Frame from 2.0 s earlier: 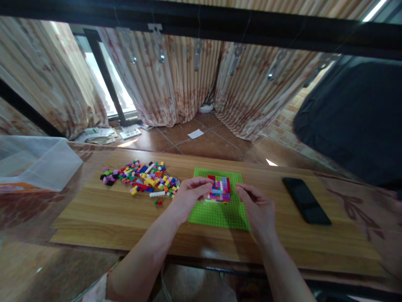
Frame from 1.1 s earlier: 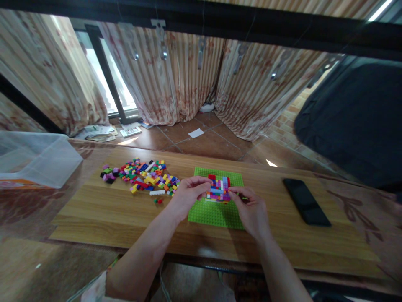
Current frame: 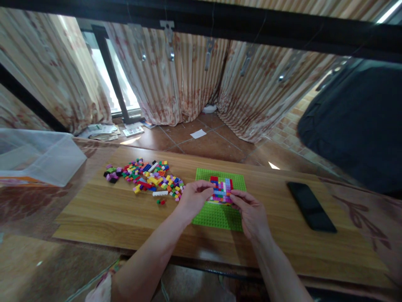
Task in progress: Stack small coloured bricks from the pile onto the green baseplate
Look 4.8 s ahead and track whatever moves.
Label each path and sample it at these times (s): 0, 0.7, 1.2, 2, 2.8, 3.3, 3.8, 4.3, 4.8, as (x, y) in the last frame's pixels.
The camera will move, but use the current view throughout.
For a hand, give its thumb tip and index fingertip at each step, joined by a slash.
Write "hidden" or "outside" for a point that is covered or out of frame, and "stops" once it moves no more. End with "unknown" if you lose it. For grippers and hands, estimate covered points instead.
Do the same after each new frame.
small blue brick: hidden hidden hidden hidden (220, 195) (219, 195) (220, 198) (234, 191) (243, 192)
left hand: (218, 190)/(218, 189) (213, 190)/(216, 185) (200, 189)/(206, 186) (174, 179)/(181, 173) (223, 188)/(225, 189) (222, 192)/(213, 205) (223, 194)/(217, 206) (213, 183)/(208, 196) (199, 182)/(193, 194)
right hand: (230, 195)/(232, 193) (236, 192)/(234, 191) (235, 191)/(233, 188) (237, 190)/(235, 189) (220, 200)/(217, 193) (218, 201)/(216, 192) (215, 201)/(212, 197) (231, 195)/(229, 187) (241, 191)/(240, 190)

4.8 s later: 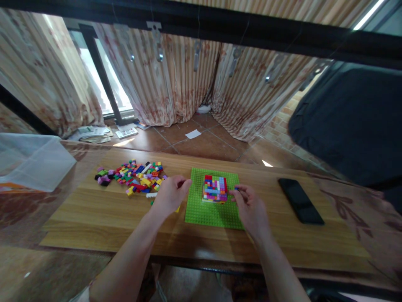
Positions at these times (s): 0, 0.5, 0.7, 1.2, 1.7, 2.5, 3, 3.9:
small blue brick: (236, 190) (229, 192) (228, 192) (225, 193) (225, 192) hidden hidden hidden
small pink brick: hidden hidden hidden hidden hidden (217, 198) (218, 200) (237, 189)
left hand: (193, 182)/(187, 194) (206, 190)/(201, 202) (207, 190)/(203, 201) (208, 190)/(203, 202) (207, 190)/(202, 202) (220, 196)/(215, 210) (218, 196)/(215, 207) (213, 195)/(209, 203)
right hand: (234, 189)/(234, 188) (228, 193)/(227, 192) (226, 193)/(226, 191) (224, 194)/(228, 193) (222, 192)/(227, 192) (218, 200)/(213, 197) (218, 203)/(217, 199) (239, 190)/(241, 189)

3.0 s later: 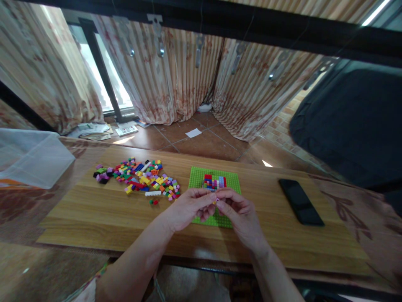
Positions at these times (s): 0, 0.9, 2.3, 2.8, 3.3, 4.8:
small yellow brick: (214, 203) hidden (212, 195) hidden hidden hidden
small pink brick: (217, 200) (237, 189) (235, 193) (233, 192) (232, 193) (228, 197)
left hand: (218, 196)/(215, 206) (212, 194)/(209, 202) (212, 198)/(220, 198) (222, 195)/(225, 193) stops
right hand: (218, 202)/(216, 198) (239, 190)/(241, 189) (233, 196)/(236, 193) (230, 194)/(234, 192) (227, 195)/(231, 193) (227, 198)/(229, 196)

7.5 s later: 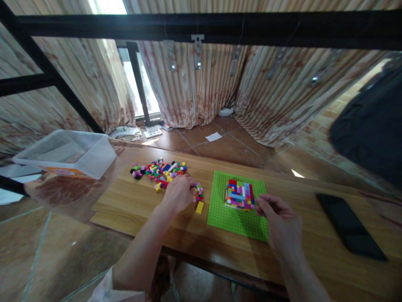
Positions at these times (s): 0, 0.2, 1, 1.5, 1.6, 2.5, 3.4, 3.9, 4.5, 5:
small pink brick: (257, 200) (257, 198) (259, 196) (244, 200) (244, 200) hidden hidden hidden hidden (247, 206)
left hand: (191, 188)/(196, 189) (196, 188)/(197, 190) (242, 202)/(241, 201) (250, 200)/(246, 205) (250, 199)/(245, 205) (243, 207)/(252, 207) (245, 209)/(254, 209) (244, 211)/(253, 209) (242, 207)/(248, 207) (197, 188)/(201, 191)
right hand: (257, 198)/(260, 197) (256, 198)/(259, 197) (260, 197)/(260, 197) (246, 206)/(241, 200) (245, 207)/(240, 203) (249, 205)/(249, 206) (249, 204)/(248, 205) (251, 203)/(247, 202) (252, 204)/(248, 204) (264, 199)/(261, 198)

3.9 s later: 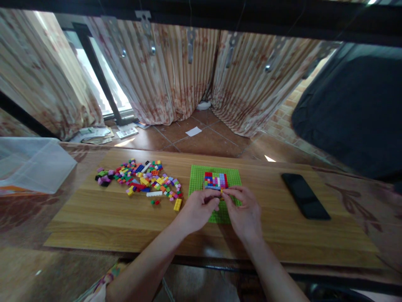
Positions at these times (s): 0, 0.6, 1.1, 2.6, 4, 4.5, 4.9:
small light pink brick: hidden hidden (177, 186) (217, 193) (221, 197) stops
left hand: (219, 202)/(228, 198) (217, 199)/(223, 197) (173, 187)/(179, 189) (221, 194)/(221, 191) (219, 204)/(229, 198) stops
right hand: (226, 193)/(222, 192) (226, 194)/(223, 194) (237, 187)/(235, 186) (221, 192)/(216, 191) (229, 194)/(224, 195) (225, 193)/(226, 194) (223, 193)/(226, 193)

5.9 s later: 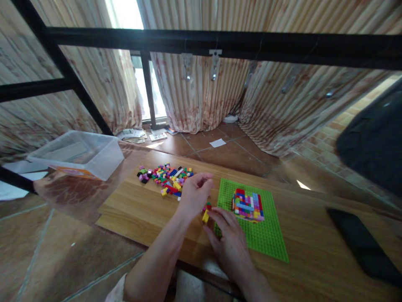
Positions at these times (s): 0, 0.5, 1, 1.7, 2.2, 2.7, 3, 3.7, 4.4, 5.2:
long yellow brick: (205, 216) (213, 217) (243, 209) (247, 210) stops
left hand: (212, 181)/(214, 177) (215, 186)/(219, 184) (242, 211)/(245, 212) (240, 210)/(246, 214) (239, 211)/(245, 216) (241, 211)/(244, 215) (241, 211)/(243, 213) (244, 214)/(246, 217) (193, 194)/(204, 195) (192, 199)/(199, 199)
right hand: (208, 226)/(205, 214) (215, 221)/(211, 212) (237, 213)/(242, 203) (252, 214)/(249, 208) (268, 210)/(264, 204) (254, 206)/(259, 199) (253, 206)/(256, 198) (252, 206)/(255, 198) (260, 205)/(257, 202) (258, 205)/(255, 203)

